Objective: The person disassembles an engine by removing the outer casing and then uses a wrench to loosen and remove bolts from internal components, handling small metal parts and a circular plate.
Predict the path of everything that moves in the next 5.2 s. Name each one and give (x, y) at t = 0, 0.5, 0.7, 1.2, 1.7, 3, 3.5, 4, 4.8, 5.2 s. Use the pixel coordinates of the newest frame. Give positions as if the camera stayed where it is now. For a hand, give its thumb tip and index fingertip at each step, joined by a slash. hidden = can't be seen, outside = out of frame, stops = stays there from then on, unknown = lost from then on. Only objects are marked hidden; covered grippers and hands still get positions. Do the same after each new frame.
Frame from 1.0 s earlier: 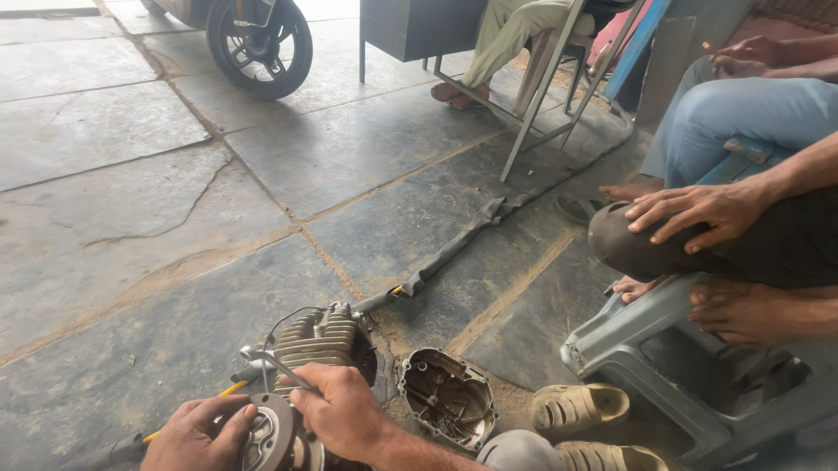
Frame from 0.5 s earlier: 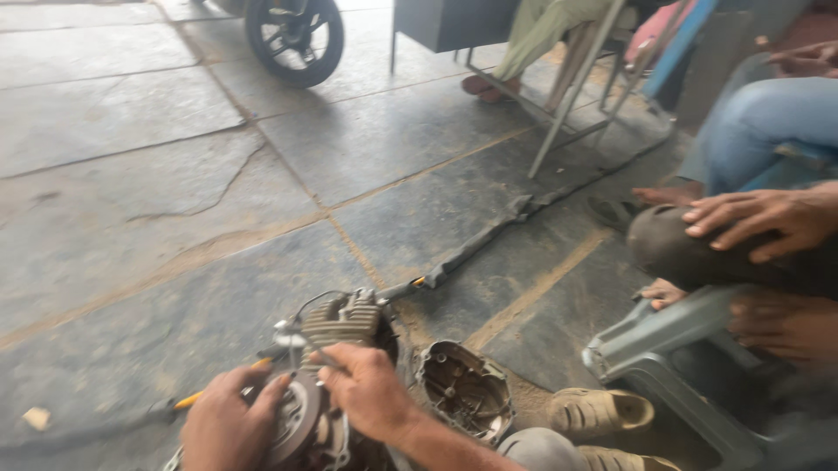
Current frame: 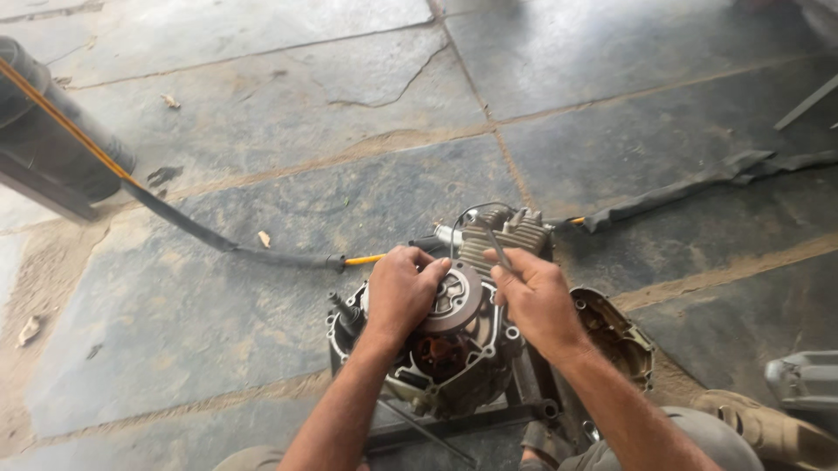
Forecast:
metal offset ring wrench: (499, 251) (500, 250) (499, 251) (499, 255) (499, 256) (502, 270) (499, 265) (495, 260) (733, 214) (636, 345)
left hand: (447, 263)/(431, 268) (447, 272)/(440, 270) (449, 270)/(438, 272) (455, 270)/(447, 261) (455, 268)/(440, 274) (511, 272)/(510, 260) unknown
right hand: (494, 270)/(484, 257) (498, 270)/(489, 254) (498, 270)/(487, 256) (498, 277)/(488, 260) (499, 276)/(491, 261) (491, 276)/(488, 268) (495, 275)/(492, 265) (504, 278)/(499, 266) (706, 248)/(704, 238) (628, 357)/(633, 353)

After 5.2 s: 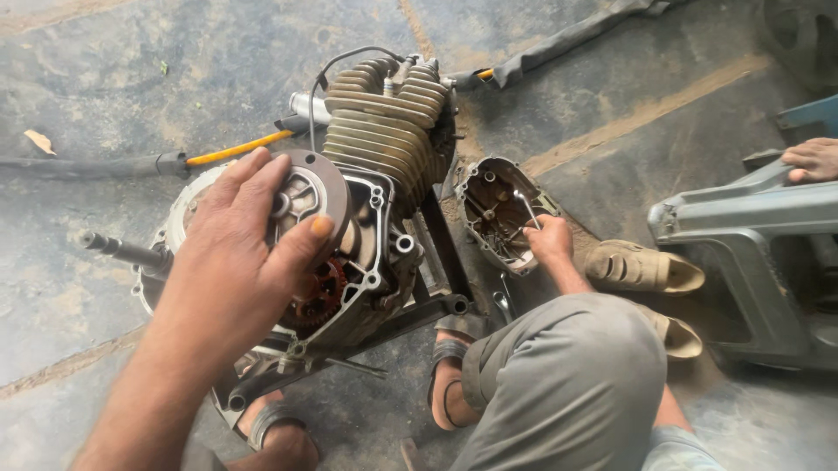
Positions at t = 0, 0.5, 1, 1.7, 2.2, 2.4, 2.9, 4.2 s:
metal offset ring wrench: (532, 215) (539, 184) (526, 59) (404, 134) (430, 108) (443, 114) (409, 134) (538, 54)
circular metal cover plate: (293, 203) (293, 203) (293, 203) (293, 203) (293, 203) (293, 203) (293, 203) (455, 102)
left hand: (318, 221)/(272, 160) (253, 223)/(255, 191) (254, 210)/(262, 192) (303, 213)/(291, 197) (290, 203)/(275, 171) (287, 201)/(274, 194) (287, 197)/(275, 191) (270, 176)/(293, 183)
right hand: (524, 228)/(529, 223) (539, 197)/(540, 190) (505, 84)/(507, 74) (394, 150)/(393, 142) (427, 134)/(428, 121) (420, 133)/(422, 120) (400, 157)/(404, 145) (498, 114)/(493, 114)

